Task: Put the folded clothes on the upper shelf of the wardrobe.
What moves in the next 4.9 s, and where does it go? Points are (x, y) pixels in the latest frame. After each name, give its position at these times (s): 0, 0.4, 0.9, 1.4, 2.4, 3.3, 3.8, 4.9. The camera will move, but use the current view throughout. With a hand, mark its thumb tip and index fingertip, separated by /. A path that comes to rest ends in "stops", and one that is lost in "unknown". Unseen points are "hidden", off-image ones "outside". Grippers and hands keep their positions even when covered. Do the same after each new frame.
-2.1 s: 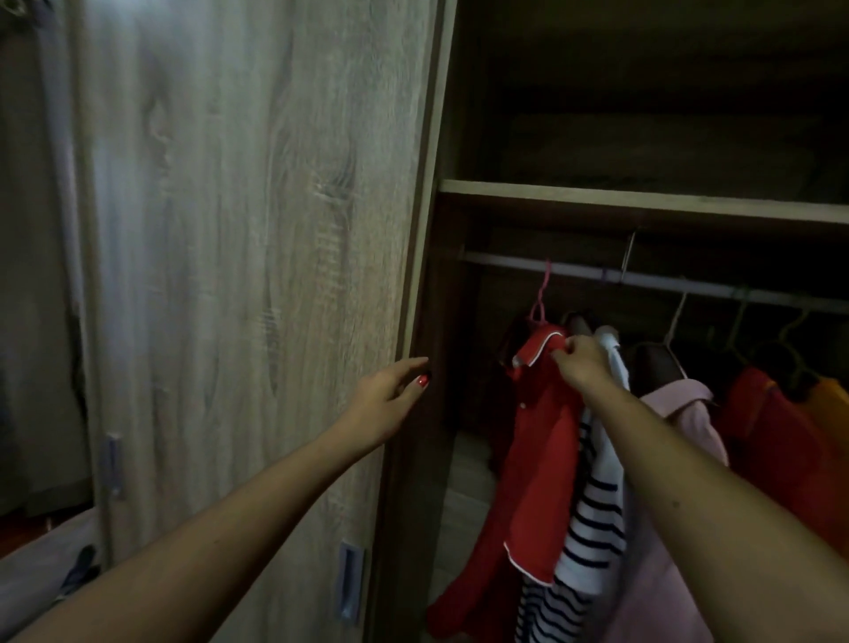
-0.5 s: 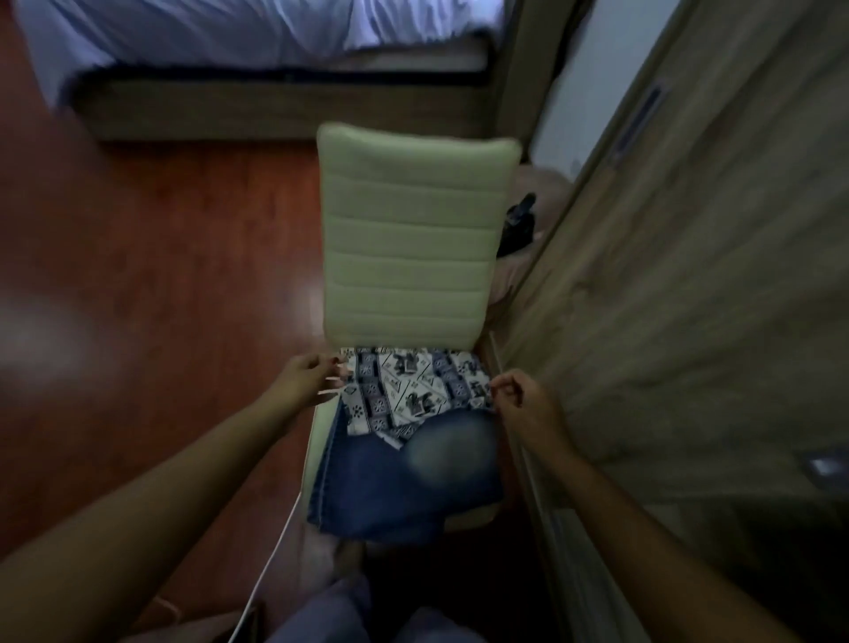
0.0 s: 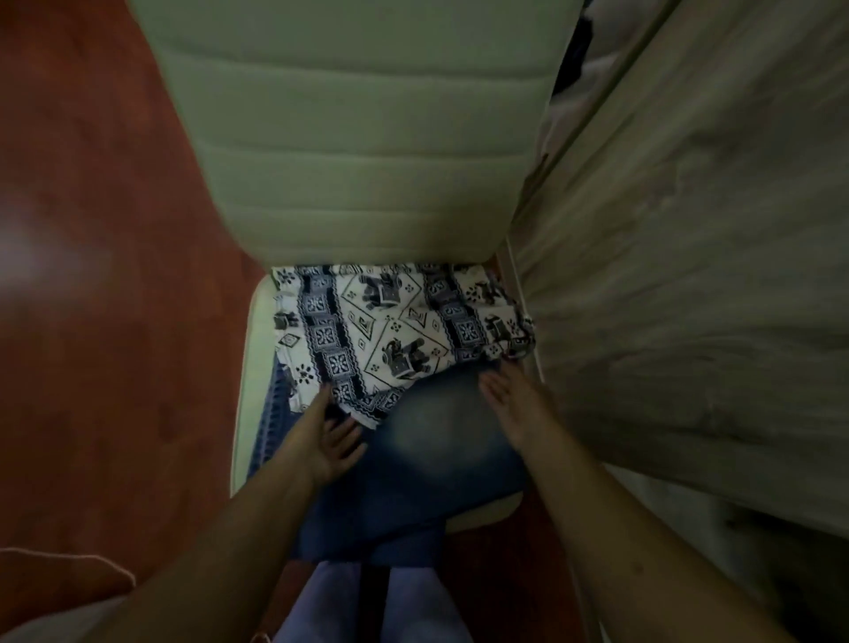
black and white elephant-print pants: (395, 331) (398, 316) (382, 369) (393, 366) (345, 366) (335, 363) stops
left hand: (340, 380)/(354, 408) (343, 347)/(350, 338) (241, 429)/(247, 417) (219, 381)/(260, 390) (248, 345)/(247, 357) (281, 354)/(270, 341) (282, 369)/(266, 358) (288, 384)/(303, 390)
right hand: (498, 360)/(501, 360) (488, 336)/(492, 332) (462, 426)/(465, 422) (554, 342)/(542, 343) (348, 410)/(337, 381) (396, 383)/(427, 364) (390, 381)/(400, 373) (422, 375)/(407, 366)

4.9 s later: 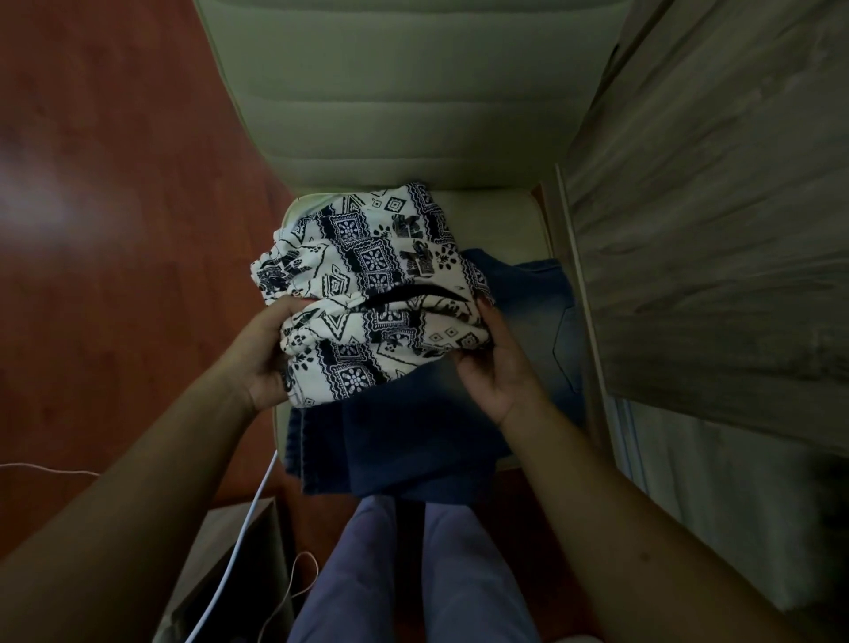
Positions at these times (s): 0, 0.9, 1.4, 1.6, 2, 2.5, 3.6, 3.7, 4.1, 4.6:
black and white elephant-print pants: (374, 292) (398, 251) (398, 257) (392, 258) (390, 257) (384, 260) (368, 245) (370, 241) (369, 238) (346, 236)
blue jeans: (431, 422) (431, 422) (454, 389) (450, 392) (469, 384) (520, 388) (399, 399) stops
left hand: (326, 311)/(342, 318) (378, 275)/(401, 275) (383, 331)/(385, 327) (379, 328)/(381, 327) (377, 328)/(382, 329) (336, 272)/(363, 288) (299, 287)/(296, 297) (291, 248)/(302, 281) (333, 251)/(302, 252) (252, 235)/(268, 211)
right hand: (472, 303)/(454, 294) (533, 254)/(528, 252) (568, 340)/(554, 351) (559, 362)/(538, 372) (603, 366)/(587, 358) (612, 371)/(617, 343) (464, 323)/(464, 314) (479, 264)/(494, 262) (447, 203)/(458, 205) (507, 287)/(513, 250)

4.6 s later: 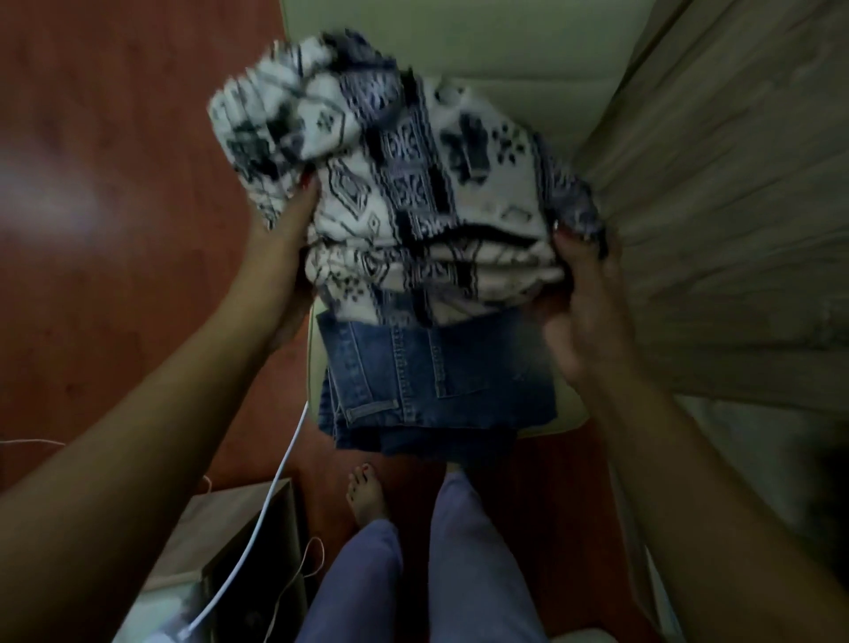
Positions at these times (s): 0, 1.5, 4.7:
black and white elephant-print pants: (405, 186) (437, 338) hidden
blue jeans: (435, 374) (428, 451) hidden
left hand: (324, 178)/(330, 166) (367, 352)/(325, 343) unknown
right hand: (550, 234)/(553, 206) (513, 349)/(546, 334) unknown

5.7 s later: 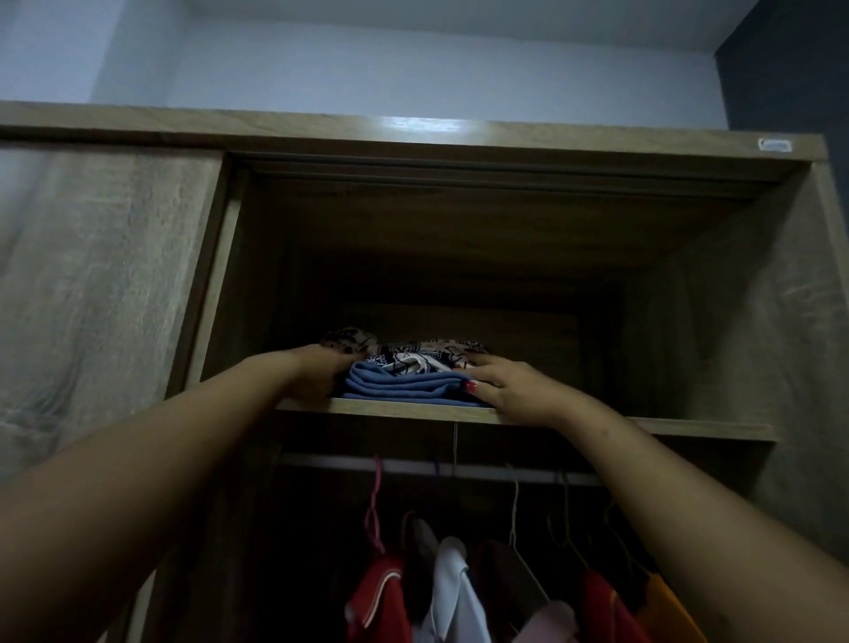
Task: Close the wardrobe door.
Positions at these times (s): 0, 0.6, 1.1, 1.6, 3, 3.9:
black and white elephant-print pants: (411, 355) (391, 401) hidden hidden hidden hidden
blue jeans: (411, 384) (387, 420) hidden hidden hidden hidden
wooden sliding wardrobe door: (80, 345) (80, 345) outside outside outside outside
left hand: (334, 390)/(364, 354) outside/(122, 555) outside outside outside outside
right hand: (465, 380)/(451, 367) (319, 628)/(300, 593) outside outside outside outside

